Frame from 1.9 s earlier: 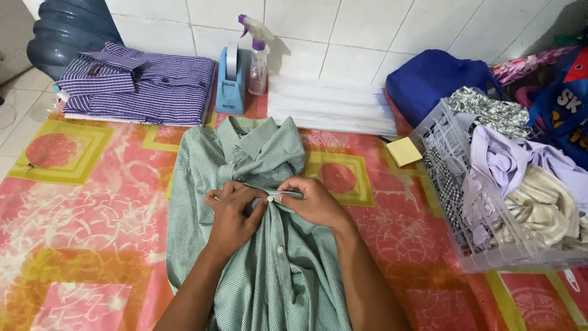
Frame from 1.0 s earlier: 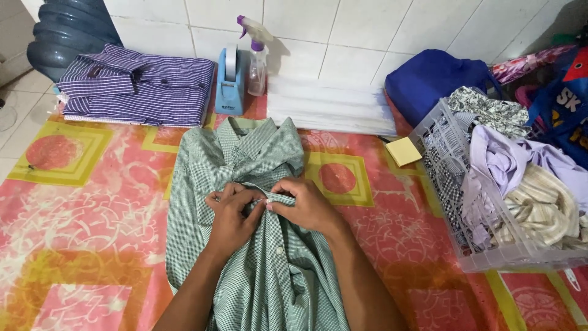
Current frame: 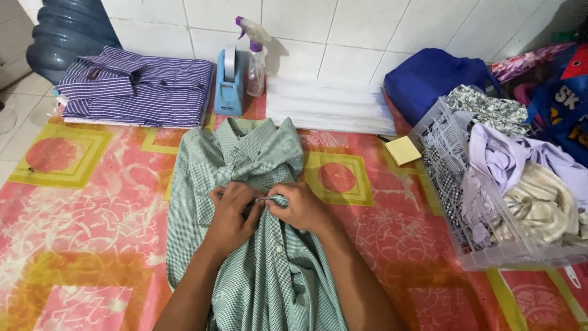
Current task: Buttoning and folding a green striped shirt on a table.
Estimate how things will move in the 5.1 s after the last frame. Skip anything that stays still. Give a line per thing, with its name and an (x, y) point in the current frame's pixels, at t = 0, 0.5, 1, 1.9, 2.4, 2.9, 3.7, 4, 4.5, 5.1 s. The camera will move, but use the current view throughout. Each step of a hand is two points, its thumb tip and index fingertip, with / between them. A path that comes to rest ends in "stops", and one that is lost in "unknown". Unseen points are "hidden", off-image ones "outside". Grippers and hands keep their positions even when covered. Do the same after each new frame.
green striped shirt: (262, 234) (263, 235) (263, 234) (264, 238) (266, 247) (257, 243) (255, 241) (252, 243) stops
left hand: (263, 202)/(265, 199) (265, 205)/(268, 203) (263, 208)/(269, 197) (261, 203)/(262, 201) (261, 224)/(253, 213) (273, 258)/(269, 262) (246, 215)/(245, 208) (245, 215)/(244, 208) (246, 217)/(245, 213) (251, 220)/(251, 215)
right hand: (269, 204)/(268, 198) (273, 209)/(272, 199) (273, 204)/(264, 199) (311, 216)/(306, 214) (304, 219)/(304, 219) (276, 244)/(280, 240) (255, 205)/(254, 202) (255, 207)/(252, 209) (259, 219)/(257, 212) (254, 218)/(253, 214)

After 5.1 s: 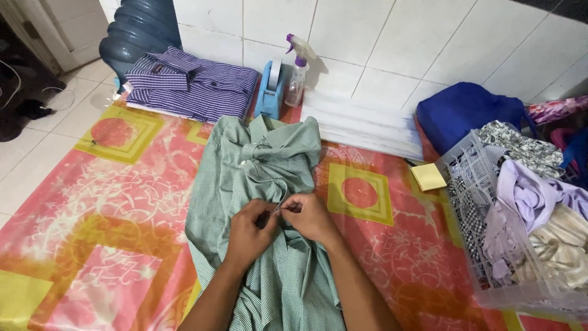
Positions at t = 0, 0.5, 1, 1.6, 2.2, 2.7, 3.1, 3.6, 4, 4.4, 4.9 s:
left hand: (277, 214)/(278, 210) (269, 211)/(271, 210) (268, 213)/(269, 212) (268, 211)/(268, 208) (267, 212)/(262, 205) (266, 209)/(262, 202) (264, 210)/(260, 202) (263, 210)/(258, 201) (265, 209)/(260, 201) (266, 208)/(261, 201) (273, 214)/(268, 205)
right hand: (279, 213)/(279, 210) (279, 215)/(277, 212) (277, 213)/(276, 213) (277, 208)/(273, 208) (274, 211)/(273, 208) (267, 227)/(276, 229) (288, 208)/(283, 211) (319, 216)/(310, 229) (295, 216)/(291, 220) (278, 220)/(281, 227) (279, 211)/(283, 226)

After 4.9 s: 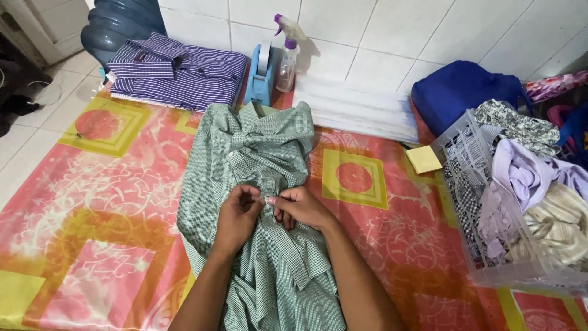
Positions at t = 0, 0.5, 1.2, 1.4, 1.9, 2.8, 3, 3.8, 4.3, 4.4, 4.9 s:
left hand: (264, 203)/(260, 193) (271, 208)/(262, 197) (260, 208)/(269, 197) (259, 208)/(268, 199) (261, 210)/(264, 204) (258, 210)/(265, 190) (258, 211)/(261, 186) (257, 195)/(253, 187) (255, 195)/(242, 180) (254, 194)/(242, 175) (225, 190)/(224, 178)
right hand: (271, 199)/(276, 213) (275, 203)/(278, 212) (279, 215)/(289, 216) (279, 216)/(290, 215) (278, 216)/(289, 216) (274, 216)/(286, 216) (274, 216)/(285, 217) (272, 218)/(283, 219) (271, 219)/(280, 220) (271, 219)/(280, 220) (298, 190)/(298, 188)

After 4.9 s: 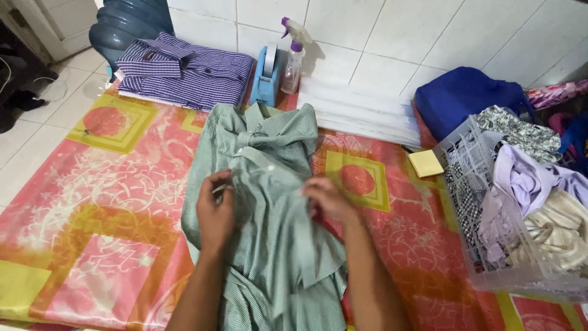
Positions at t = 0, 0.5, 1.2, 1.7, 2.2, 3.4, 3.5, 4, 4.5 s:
green striped shirt: (262, 225) (259, 220) (220, 259) (263, 233) (265, 241) (277, 189) (288, 180) (266, 183) (253, 170)
left hand: (230, 190)/(229, 178) (193, 214)/(197, 195) outside (166, 252)/(174, 225) (222, 268)/(225, 263) (143, 57)/(131, 23) (196, 85)/(182, 54) (192, 155)/(183, 139) outside
right hand: (301, 191)/(301, 189) (301, 238)/(295, 219) (453, 230)/(459, 222) (355, 257)/(346, 243) (270, 305)/(270, 280) (440, 141)/(433, 131) (380, 126)/(384, 108) (311, 187)/(327, 161) (310, 187)/(325, 161)

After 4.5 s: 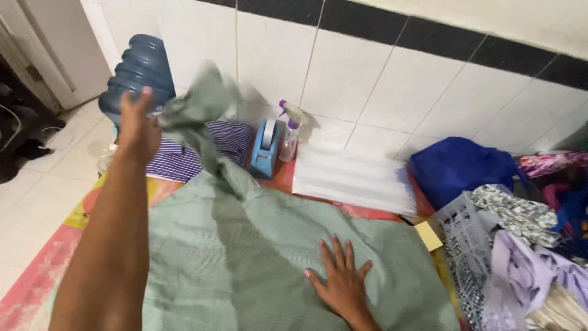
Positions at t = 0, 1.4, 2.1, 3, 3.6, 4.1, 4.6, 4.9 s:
green striped shirt: (248, 257) (252, 297) outside (223, 320) (264, 307) (281, 295) (304, 292) (288, 285)
left hand: (153, 92)/(134, 89) (176, 295)/(171, 264) outside outside outside outside outside (407, 326)/(407, 318)
right hand: (307, 272)/(322, 241) (355, 295)/(365, 265) outside outside outside (433, 329)/(427, 328) outside outside

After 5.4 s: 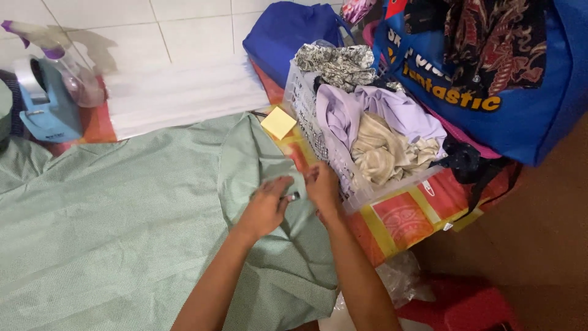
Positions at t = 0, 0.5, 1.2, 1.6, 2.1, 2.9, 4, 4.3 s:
green striped shirt: (142, 230) (143, 234) (131, 242) (120, 246) (135, 236) (129, 258) (101, 286) (97, 275)
left hand: (286, 196)/(291, 178) (143, 248)/(127, 230) (59, 283)/(8, 275) (65, 286)/(13, 274) (138, 215)/(125, 181) (135, 212)/(115, 182) outside/(115, 310) outside
right hand: (309, 176)/(309, 171) (286, 195)/(291, 183) (370, 263)/(379, 254) (228, 201)/(237, 174) (177, 189)/(176, 158) (257, 254)/(261, 220) (186, 324)/(187, 277) (245, 256)/(252, 222)

